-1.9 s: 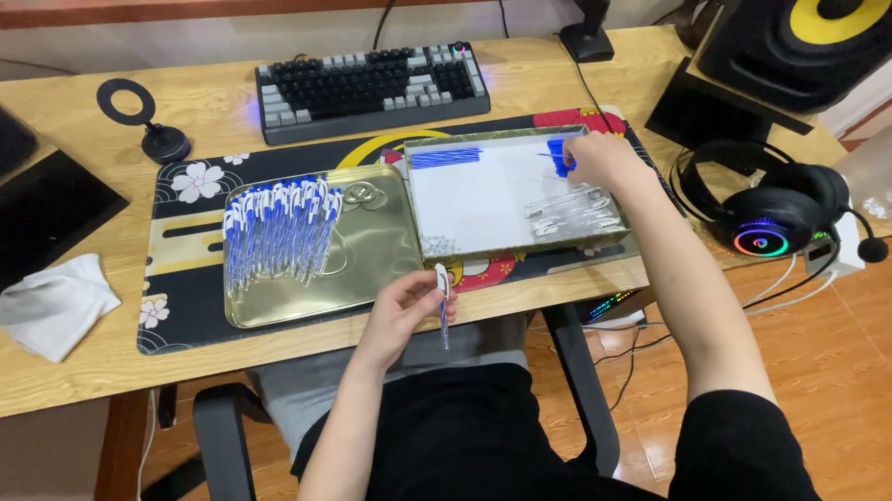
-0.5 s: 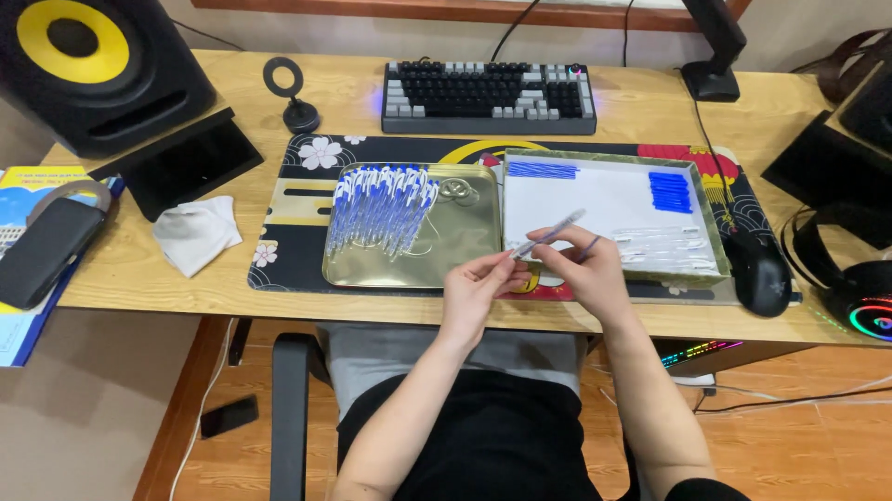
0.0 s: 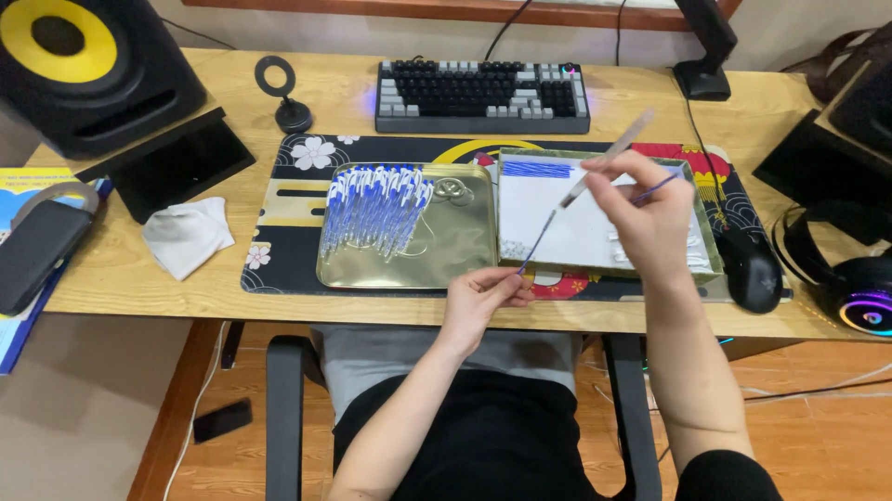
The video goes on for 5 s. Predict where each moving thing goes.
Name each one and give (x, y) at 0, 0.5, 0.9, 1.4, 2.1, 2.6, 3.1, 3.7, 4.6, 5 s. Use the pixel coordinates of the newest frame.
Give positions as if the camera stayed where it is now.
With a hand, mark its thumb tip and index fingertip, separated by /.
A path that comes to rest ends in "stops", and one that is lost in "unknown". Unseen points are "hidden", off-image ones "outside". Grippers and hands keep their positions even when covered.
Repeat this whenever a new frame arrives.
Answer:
blue ink refill: (655, 188) (676, 204) (656, 216) (599, 240) (526, 213) (537, 210) (559, 195) (552, 175) (544, 150) (540, 187)
clear pen barrel with white clip: (606, 159) (651, 210) (648, 235) hidden hidden hidden hidden hidden hidden hidden
blue ink refill: (535, 245) (530, 241) (530, 240) (538, 247) (536, 258) (526, 245) (526, 191) (522, 177) hidden hidden
left hand: (520, 278)/(523, 268) (518, 278)/(523, 273) (519, 275)/(523, 269) (522, 279)/(526, 272) (523, 288)/(527, 280) (516, 278)/(522, 272) (498, 263)/(512, 258) (497, 266)/(512, 264) (426, 215)/(423, 219) (412, 212)/(415, 215)
right hand: (585, 178)/(592, 170) (663, 224)/(663, 217) (661, 237)/(665, 229) (565, 230)/(548, 220) (519, 233)/(517, 230) (516, 223)/(513, 218) (527, 200)/(516, 174) (541, 180)/(541, 176) (543, 167)/(546, 173) (526, 191)/(524, 197)

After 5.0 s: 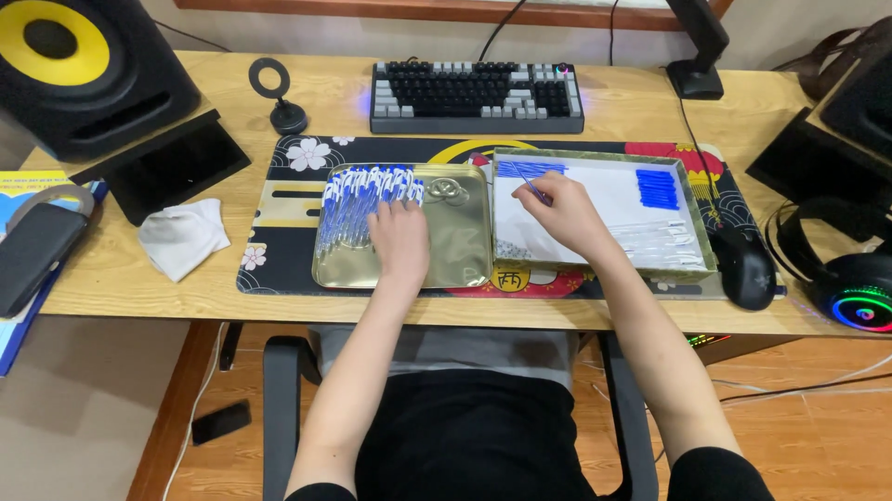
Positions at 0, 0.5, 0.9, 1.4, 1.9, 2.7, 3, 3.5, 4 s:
blue ink refill: (535, 189) (512, 189) (531, 198) (565, 186) (551, 250) (518, 276) (535, 251) (568, 229) (548, 232)
clear pen barrel with white clip: hidden (481, 229) (490, 258) (496, 234) (482, 239) (473, 239) (480, 252) (479, 256) (484, 261)
blue pen plunger: hidden (494, 203) (505, 244) (508, 216) (485, 210) (445, 215) (478, 232) (476, 221) (504, 237)
left hand: (408, 215)/(411, 218) (477, 251)/(473, 242) (498, 260)/(504, 246) (495, 249)/(489, 235) (488, 244)/(478, 223) (472, 235)/(463, 222) (492, 251)/(480, 229) (490, 249)/(476, 229) (504, 256)/(486, 247)
right hand: (521, 193)/(520, 199) (514, 202)/(502, 203) (517, 208)/(507, 216) (547, 205)/(520, 207) (513, 237)/(492, 233) (485, 255)/(475, 242) (495, 248)/(485, 244) (535, 222)/(511, 219) (499, 243)/(495, 232)

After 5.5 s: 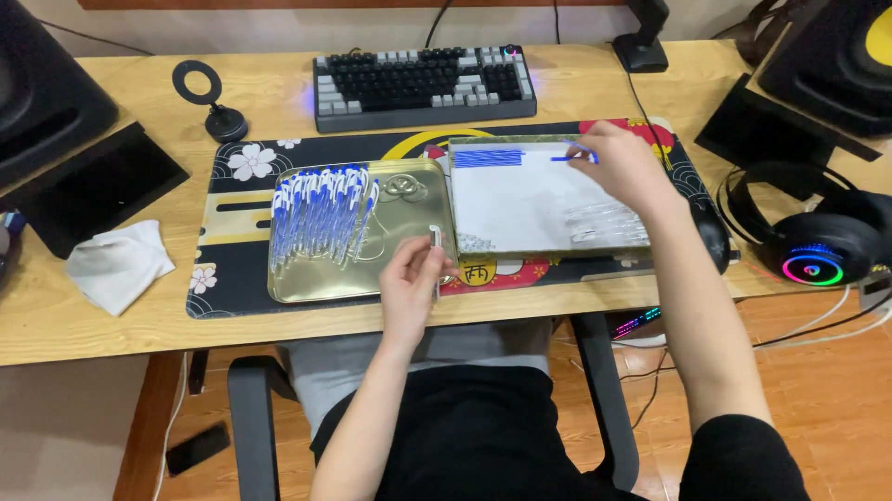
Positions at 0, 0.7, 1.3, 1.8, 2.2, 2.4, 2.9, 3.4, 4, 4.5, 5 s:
blue ink refill: hidden hidden hidden (533, 231) (530, 228) (555, 195) (495, 200) (601, 136) (617, 197) (573, 207) (516, 208)
clear pen barrel with white clip: (436, 259) (441, 258) (443, 262) (458, 249) (454, 238) (474, 222) (450, 195) (535, 129) (602, 212) hidden hidden
blue pen plunger: (569, 157) (608, 185) (609, 182) hidden hidden hidden hidden hidden hidden hidden hidden
blue ink refill: hidden hidden hidden hidden (460, 239) (465, 226) (449, 230) (461, 231) (461, 236) (479, 238) (454, 226)
left hand: (438, 251)/(440, 239) (441, 251)/(445, 240) (445, 251)/(449, 240) (453, 248)/(447, 230) (428, 242)/(419, 225) (440, 248)/(441, 229) (448, 249)/(449, 235) (458, 267)/(466, 250) (462, 271)/(470, 254) (471, 277)/(481, 260) (455, 267)/(462, 249)
right hand: (572, 165)/(572, 158) (612, 182)/(610, 180) (618, 185)/(615, 185) (505, 238)/(499, 236) (498, 248)/(486, 236) (504, 214)/(498, 199) (444, 209)/(443, 202) (540, 156)/(535, 126) (624, 222)/(625, 218) (544, 211)/(526, 211) (472, 200)/(468, 191)

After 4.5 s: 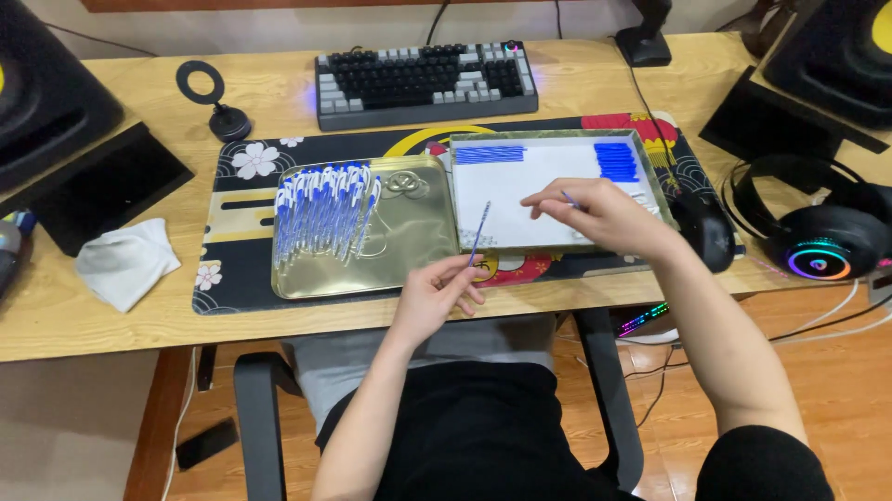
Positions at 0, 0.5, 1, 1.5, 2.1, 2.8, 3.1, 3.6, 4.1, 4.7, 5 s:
blue ink refill: (571, 200) (516, 203) (473, 205) (479, 217) hidden hidden hidden (485, 121) (478, 175) (507, 195) (501, 239)
blue ink refill: (478, 234) (453, 222) (438, 221) (440, 229) (483, 174) (479, 161) (480, 161) hidden hidden hidden hidden
clear pen barrel with white clip: hidden hidden hidden hidden hidden hidden hidden hidden (394, 211) (421, 227) (440, 247)
blue pen plunger: hidden hidden hidden hidden hidden hidden hidden hidden (403, 188) (423, 201) (418, 216)
left hand: (470, 272)/(480, 255) (454, 262)/(461, 244) (447, 258)/(454, 239) (448, 255)/(459, 240) (441, 259)/(454, 242) (449, 261)/(460, 244) (428, 245)/(435, 227) (384, 226)/(378, 213) (393, 233)/(391, 205) (425, 235)/(429, 218) (445, 241)/(436, 220)
right hand: (542, 205)/(525, 206) (471, 195)/(467, 187) (469, 231)/(464, 220) (449, 248)/(438, 237) (504, 171)/(508, 171) (497, 163)/(498, 152) (503, 160)/(503, 152) (486, 132)/(487, 137) (463, 177)/(453, 180) (493, 198)/(464, 186) (471, 231)/(454, 224)

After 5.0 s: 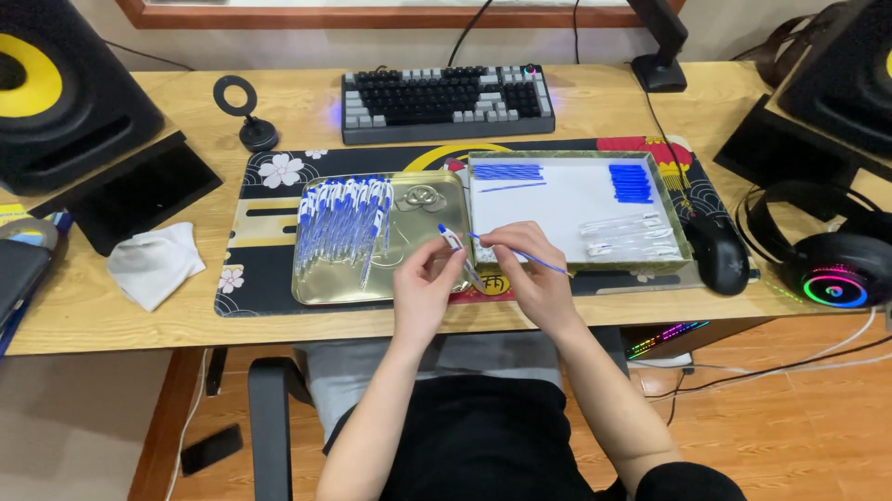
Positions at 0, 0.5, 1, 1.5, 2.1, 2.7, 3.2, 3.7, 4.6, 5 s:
blue ink refill: (525, 255) (509, 277) (527, 253) (550, 223) (546, 226) (544, 237) hidden hidden (522, 262) (567, 221)
clear pen barrel with white clip: (463, 260) (459, 253) (470, 267) (464, 254) (458, 257) (462, 247) (454, 248) (457, 247) (457, 244) (499, 225)
blue pen plunger: (443, 230) (433, 227) (462, 257) (471, 234) (493, 238) (484, 254) (580, 186) (639, 184) hidden hidden
blue ink refill: hidden hidden hidden hidden hidden hidden hidden hidden (467, 250) (489, 230)
left hand: (468, 255)/(460, 234) (459, 251)/(456, 233) (482, 272)/(467, 252) (473, 264)/(462, 243) (471, 262)/(465, 244) (461, 246)/(465, 235) (451, 247)/(458, 238) (454, 246)/(462, 239) (441, 241)/(424, 212) (455, 248)/(457, 233)
right hand: (496, 245)/(480, 238) (478, 263)/(465, 253) (492, 259)/(485, 256) (525, 236)/(504, 219) (503, 231)/(500, 224) (500, 254)/(494, 243) (592, 190)/(591, 186) (643, 187)/(644, 182) (484, 270)/(475, 256) (513, 222)/(508, 213)

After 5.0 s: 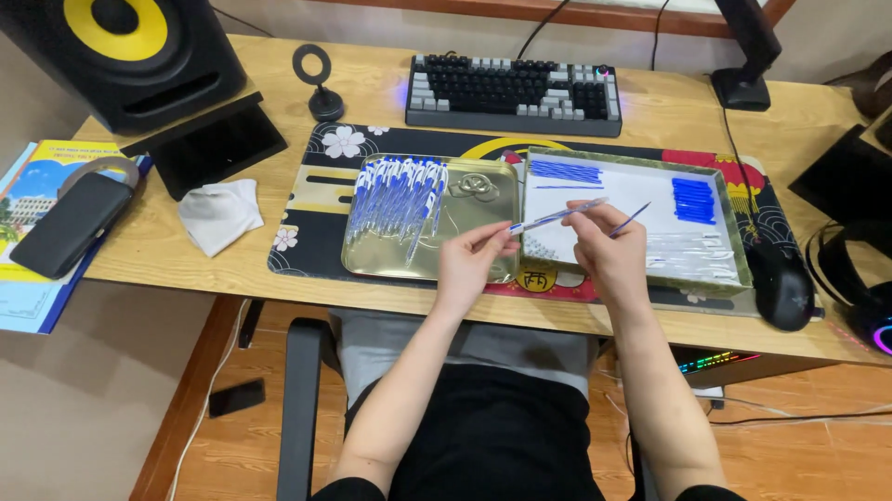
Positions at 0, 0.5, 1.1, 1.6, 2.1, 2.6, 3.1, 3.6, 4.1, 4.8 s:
blue ink refill: (627, 221) (633, 173) (605, 171) (554, 216) (560, 208) hidden hidden hidden hidden (702, 233)
clear pen barrel with white clip: (555, 217) (585, 153) (597, 166) (549, 205) (555, 196) (559, 173) (553, 172) (548, 170) (605, 158) (674, 242)
blue ink refill: (544, 221) (542, 219) (525, 210) (508, 200) (510, 202) (558, 184) (550, 195) (548, 176) hidden hidden
blue ink refill: (569, 188) (569, 188) (569, 188) (569, 188) (569, 188) (556, 189) (549, 189) hidden hidden hidden
left hand: (505, 234)/(509, 220) (530, 251)/(531, 236) (515, 242)/(518, 231) (504, 234)/(507, 222) (510, 233)/(514, 222) (493, 231)/(499, 216) (492, 240)/(495, 230) (493, 241)/(496, 231) (492, 238)/(497, 226) (486, 229)/(488, 210)
right hand: (571, 216)/(566, 206) (583, 161)/(575, 153) (556, 174)/(554, 171) (545, 241)/(550, 239) (539, 215)/(534, 218) (576, 185)/(575, 178) (568, 195)/(565, 185) (565, 184)/(565, 176) (619, 174)/(611, 157) (690, 265)/(695, 256)

